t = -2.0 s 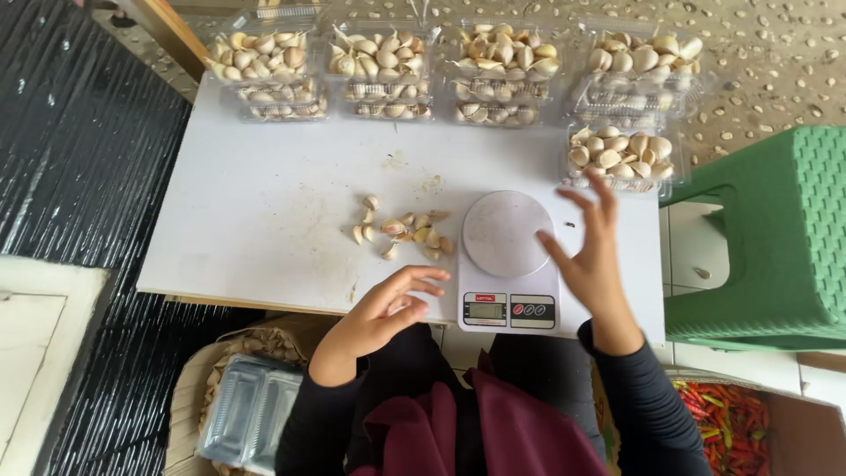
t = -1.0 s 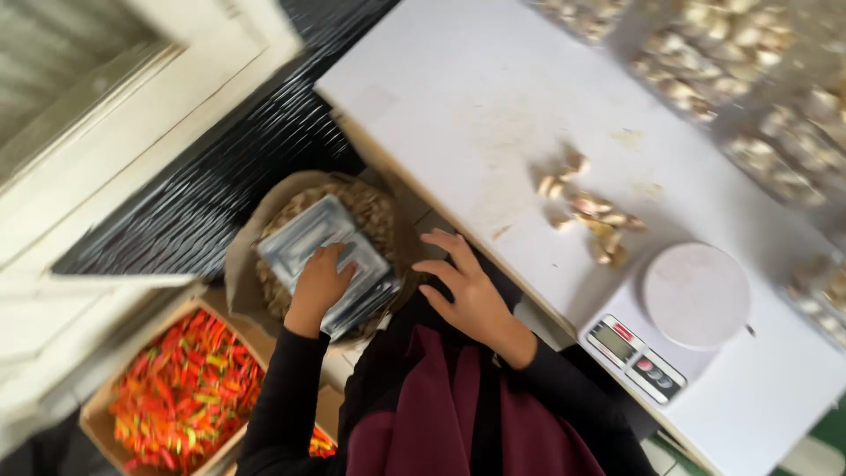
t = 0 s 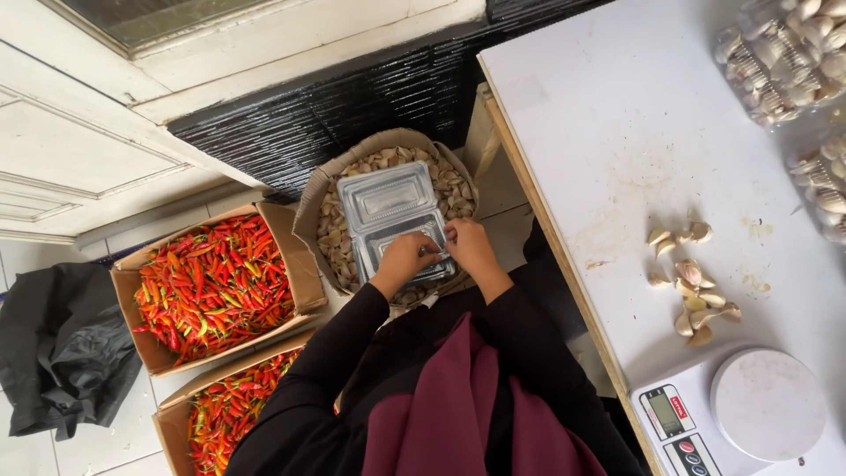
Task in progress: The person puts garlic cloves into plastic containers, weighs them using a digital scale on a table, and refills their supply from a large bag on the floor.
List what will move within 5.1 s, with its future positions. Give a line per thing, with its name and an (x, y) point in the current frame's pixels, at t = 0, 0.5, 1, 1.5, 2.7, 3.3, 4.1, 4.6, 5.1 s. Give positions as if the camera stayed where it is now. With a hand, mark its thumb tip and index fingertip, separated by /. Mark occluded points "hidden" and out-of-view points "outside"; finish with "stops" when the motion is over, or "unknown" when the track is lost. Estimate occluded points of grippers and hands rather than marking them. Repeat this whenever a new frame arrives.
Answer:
clear plastic clamshell container: (395, 222) (396, 227) (396, 227) (395, 214) (653, 187) (624, 163) (660, 162) (696, 205) (703, 207)
handful of garlic cloves: (678, 253) (678, 253) (678, 253) (678, 253) (678, 253) (678, 253) (709, 250) (726, 222) (745, 230)
left hand: (437, 259)/(436, 253) (460, 263)/(437, 251) (446, 255)/(431, 252) (437, 243)/(440, 232) (596, 205)/(602, 170) (565, 167)/(560, 131) (596, 185)/(604, 152) (627, 241)/(642, 199) (630, 242)/(642, 194)
right hand: (448, 242)/(446, 227) (443, 242)/(444, 219) (442, 247)/(442, 215) (446, 218)/(443, 216) (756, 370)/(788, 338) (654, 290)/(657, 233) (684, 249)/(690, 252) (680, 223)/(688, 221) (725, 317)/(761, 245)

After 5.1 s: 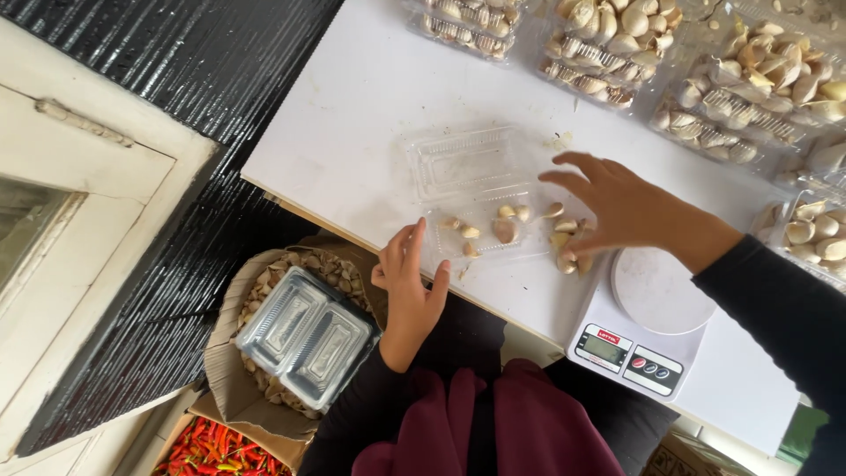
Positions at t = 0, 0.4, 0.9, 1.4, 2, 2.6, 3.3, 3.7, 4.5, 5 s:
handful of garlic cloves: (570, 246) (565, 238) (568, 235) (577, 240) (577, 240) (573, 230) (499, 227) hidden hidden hidden
right hand: (564, 259)/(548, 178) (552, 258)/(547, 207) (546, 223)/(548, 215) (555, 192)/(548, 195) (577, 268)/(562, 211) (569, 244)/(570, 231) (537, 222)/(532, 191) (582, 223)/(579, 215) (550, 242)/(547, 227) (567, 217)/(568, 210)

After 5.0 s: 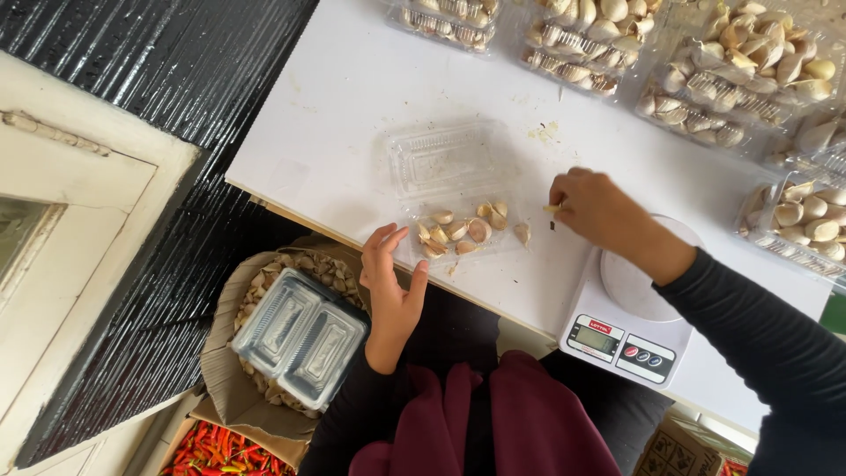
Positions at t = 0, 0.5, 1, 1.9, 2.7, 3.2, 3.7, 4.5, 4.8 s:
clear plastic clamshell container: (452, 192) (452, 190) (455, 195) (666, 232) (704, 244) (704, 244) (702, 241) stops
left hand: (424, 263)/(408, 231) (425, 264)/(407, 230) (420, 259)/(401, 223) (604, 287)/(607, 240) (600, 265)/(600, 225) (603, 281)/(610, 241) (615, 295)/(628, 260) (638, 303)/(638, 282) (636, 300)/(650, 266)
right hand: (557, 211)/(557, 203) (539, 247)/(537, 215) (531, 227)/(527, 196) (738, 307)/(767, 257) (766, 354)/(769, 341) (677, 303)/(685, 268) (626, 282)/(626, 257) (643, 267)/(650, 256) (659, 290)/(671, 263)

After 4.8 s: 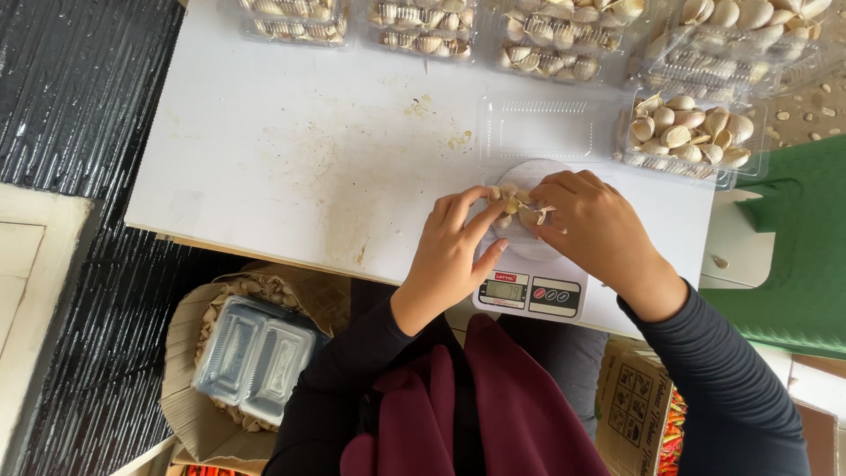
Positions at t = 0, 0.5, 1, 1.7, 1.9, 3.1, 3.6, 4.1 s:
left hand: (504, 239)/(506, 205) (495, 240)/(498, 195) (497, 244)/(499, 201) (499, 245)/(500, 215) (499, 243)/(499, 214) (499, 243)/(497, 220) stops
right hand: (538, 227)/(540, 198) (559, 216)/(558, 199) (581, 223)/(579, 209) (543, 230)/(541, 211) (525, 238)/(523, 224) (544, 229)/(544, 215) (528, 214)/(527, 202) (542, 220)/(540, 202)

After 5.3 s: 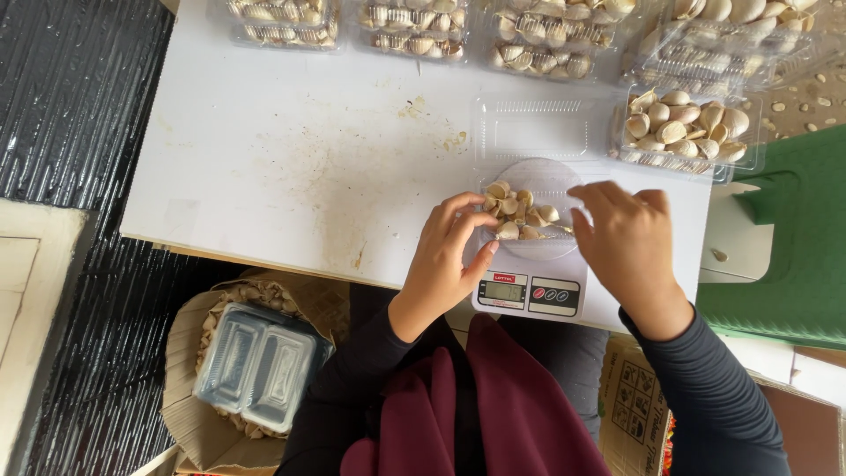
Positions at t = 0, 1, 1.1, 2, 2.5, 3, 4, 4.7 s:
left hand: (494, 241)/(494, 222) (490, 248)/(487, 220) (490, 248)/(487, 220) (483, 238)/(476, 201) (481, 238)/(472, 200) (482, 241)/(471, 201) (306, 294)/(277, 277) (261, 385)/(212, 404)
right hand: (578, 210)/(573, 194) (572, 227)/(573, 210) (574, 231)/(580, 219) (543, 227)/(541, 202) (543, 214)/(545, 199) (541, 223)/(539, 213) (349, 345)/(343, 345) (272, 364)/(259, 319)

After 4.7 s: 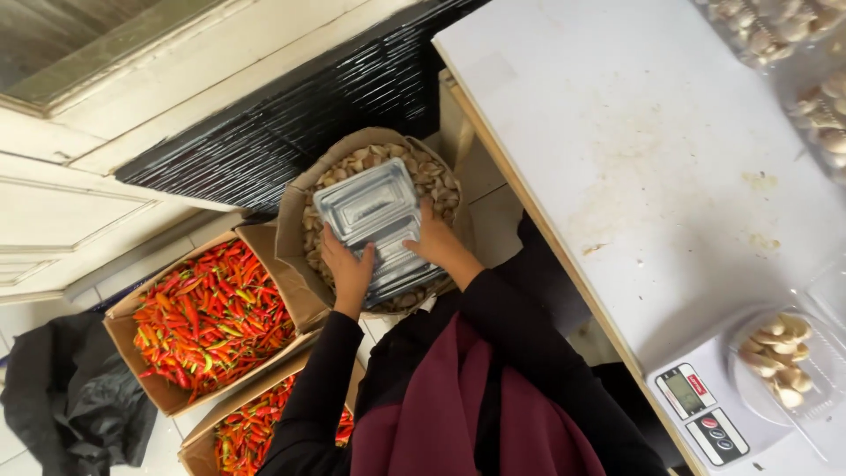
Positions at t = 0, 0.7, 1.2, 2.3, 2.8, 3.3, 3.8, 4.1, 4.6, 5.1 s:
stack of empty plastic containers: (379, 231) (387, 232) (368, 228) (372, 234) (240, 279) (194, 322) (181, 327) stops
left hand: (371, 246)/(327, 224) (374, 238)/(351, 246) (351, 259)/(318, 237) (352, 266)/(315, 231) (233, 323)/(192, 297) (178, 364)/(179, 365) (204, 356)/(167, 391) (193, 359)/(132, 396) (272, 299)/(255, 285) (360, 238)/(338, 230)
right hand: (404, 245)/(423, 201) (397, 214)/(432, 217) (400, 244)/(429, 211) (407, 232)/(418, 190) (262, 288)/(263, 228) (236, 328)/(226, 290) (381, 222)/(383, 206) (387, 253)/(393, 221) (391, 236)/(395, 199) (392, 250)/(397, 216)

